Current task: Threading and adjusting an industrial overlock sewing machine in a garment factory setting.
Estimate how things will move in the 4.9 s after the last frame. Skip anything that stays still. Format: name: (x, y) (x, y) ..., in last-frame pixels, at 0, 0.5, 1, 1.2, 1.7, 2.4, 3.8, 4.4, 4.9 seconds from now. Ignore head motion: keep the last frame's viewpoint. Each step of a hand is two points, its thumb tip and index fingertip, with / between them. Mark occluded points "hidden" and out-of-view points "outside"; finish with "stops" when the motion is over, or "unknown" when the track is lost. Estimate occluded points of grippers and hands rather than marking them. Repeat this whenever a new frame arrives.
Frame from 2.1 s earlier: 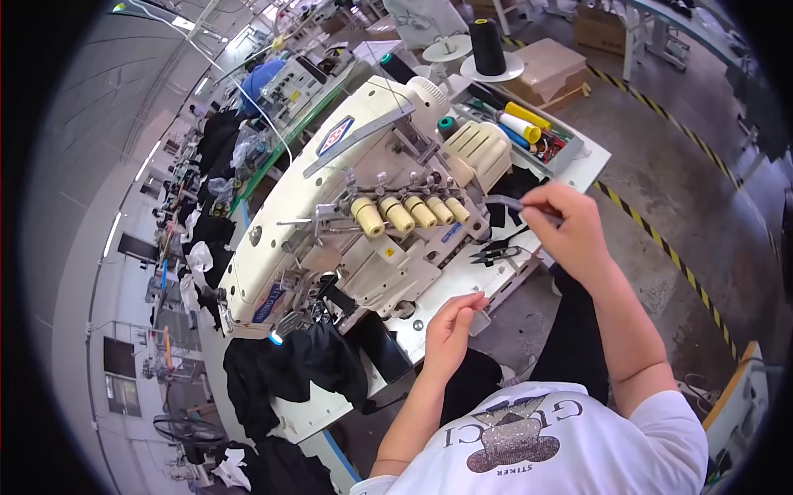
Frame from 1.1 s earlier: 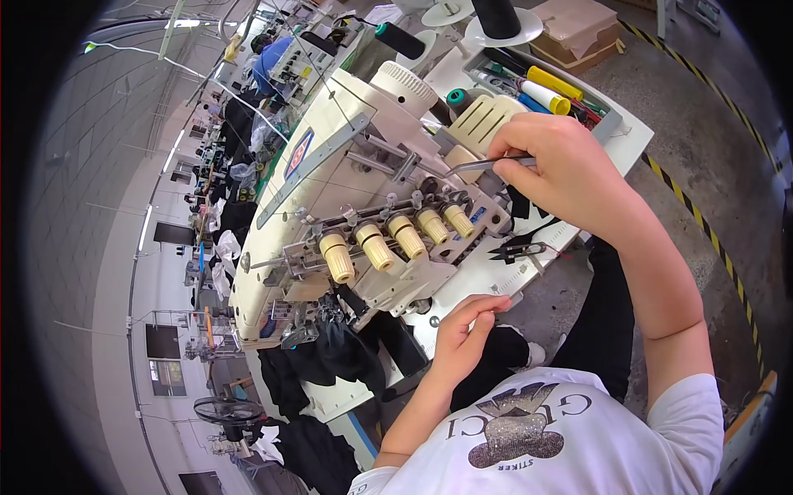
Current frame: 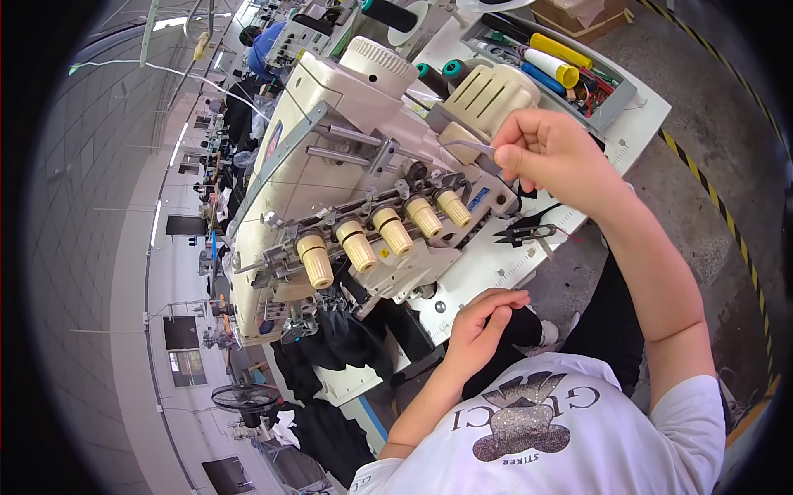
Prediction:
curved metal tweezers: (488, 150) (480, 167) (480, 171) (478, 171) (487, 170) (470, 168) (465, 163) (466, 159) (459, 164)
left hand: (511, 309)/(524, 294) (515, 313)/(528, 299) (518, 315)/(531, 300) (518, 314)/(531, 301) (519, 314)/(532, 302) (522, 316)/(536, 305) (533, 317)/(545, 307) (538, 315)/(550, 307) (539, 316)/(551, 308)
right hand: (495, 153)/(497, 158) (490, 173)/(498, 167) (487, 177)/(495, 167) (486, 179)/(492, 169) (500, 178)/(501, 165) (479, 171)/(476, 162) (482, 163)/(475, 156) (476, 163)/(471, 164) (468, 164)/(465, 170)

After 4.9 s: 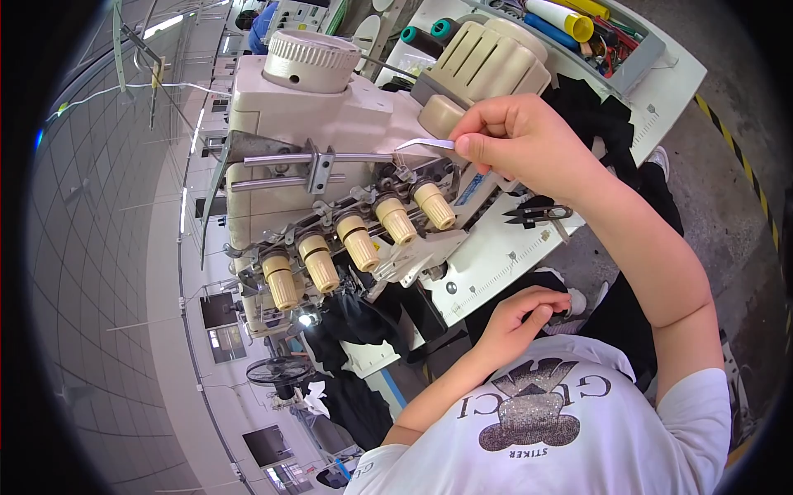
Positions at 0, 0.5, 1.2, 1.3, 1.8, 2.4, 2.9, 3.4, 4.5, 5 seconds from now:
curved metal tweezers: (447, 145) (449, 147) (449, 154) (450, 152) (451, 152) (465, 162) (472, 163) (499, 160) (459, 170) (461, 169)
right hand: (457, 145)/(456, 151) (459, 147)/(458, 153) (457, 153)/(456, 160) (457, 151)/(459, 157) (460, 155)/(456, 159) (477, 167)/(470, 168) (485, 181)/(470, 170) (524, 173)/(526, 161) (467, 176)/(469, 184) (470, 175)/(470, 184)

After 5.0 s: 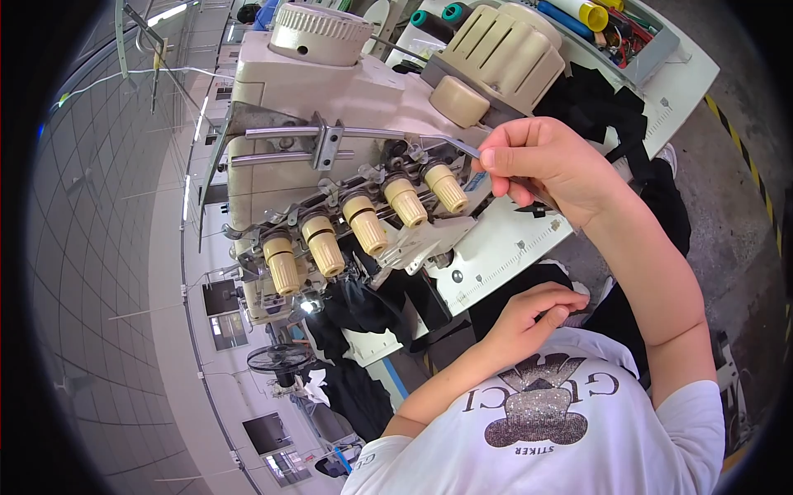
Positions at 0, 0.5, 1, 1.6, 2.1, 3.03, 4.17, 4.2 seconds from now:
curved metal tweezers: (473, 152) (469, 155) (475, 151) (466, 154) (467, 151) (468, 151) (456, 158) (455, 159)
right hand: (482, 159)/(482, 168) (477, 160)/(479, 172) (482, 153)/(482, 165) (473, 156)/(477, 167) (473, 154)/(476, 164) (475, 156)/(482, 165) (464, 160)/(475, 173) (463, 161)/(474, 176)

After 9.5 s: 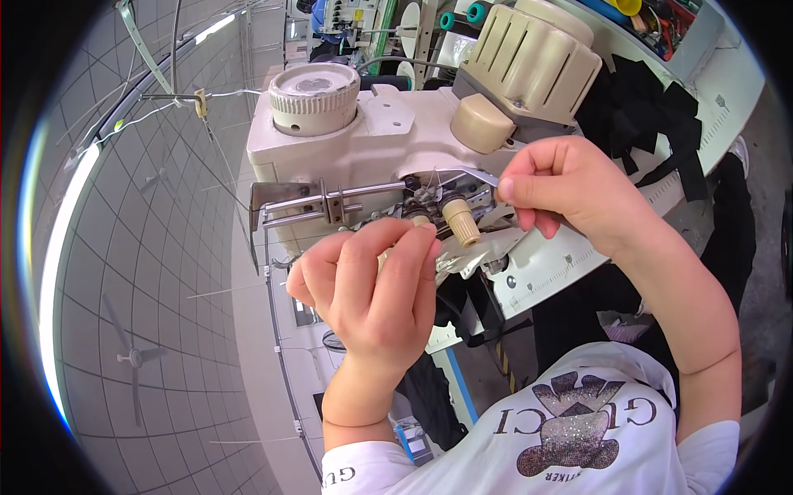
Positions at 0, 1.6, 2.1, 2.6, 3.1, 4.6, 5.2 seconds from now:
curved metal tweezers: (493, 181) (479, 188) (488, 171) (483, 172) (473, 182) (475, 187) (480, 191)
thin sewing thread: (437, 191) (422, 193) (427, 180) (427, 174) (419, 183) hidden hidden
left hand: (433, 242)/(425, 234) (430, 239)/(417, 212) (422, 236)/(410, 214) (361, 210)/(410, 177) (355, 203)/(398, 172) (366, 199)/(402, 179) (419, 219)/(422, 215)
right hand: (500, 186)/(509, 201) (484, 193)/(497, 205) (495, 176)/(505, 187) (491, 176)/(498, 189) (482, 187)/(493, 199) (485, 193)/(500, 203) (491, 197)/(505, 210)

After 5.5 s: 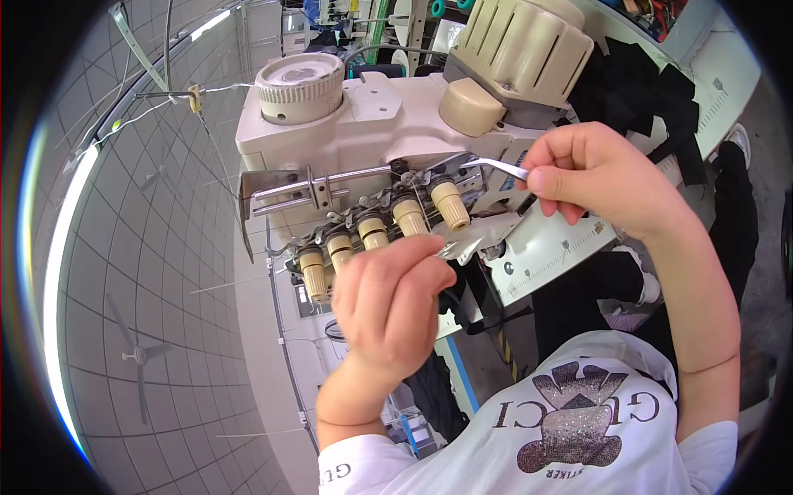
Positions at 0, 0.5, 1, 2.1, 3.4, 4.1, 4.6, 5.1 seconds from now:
curved metal tweezers: (520, 173) (477, 140) (503, 143) (564, 266) (562, 151) (484, 180) stops
left hand: (432, 268)/(439, 263) (540, 258)/(537, 265) (538, 252)/(532, 253) (507, 288)/(497, 271) (491, 329)/(503, 281) (529, 327)/(541, 300) (534, 328)/(545, 302) (539, 329)/(551, 302)
right hand: (521, 180)/(526, 194) (454, 208)/(468, 199) (474, 174)/(479, 169) (566, 269)/(561, 267) (566, 170)/(562, 167) (495, 190)/(497, 186) (497, 197)/(500, 188) (493, 191)/(496, 184)

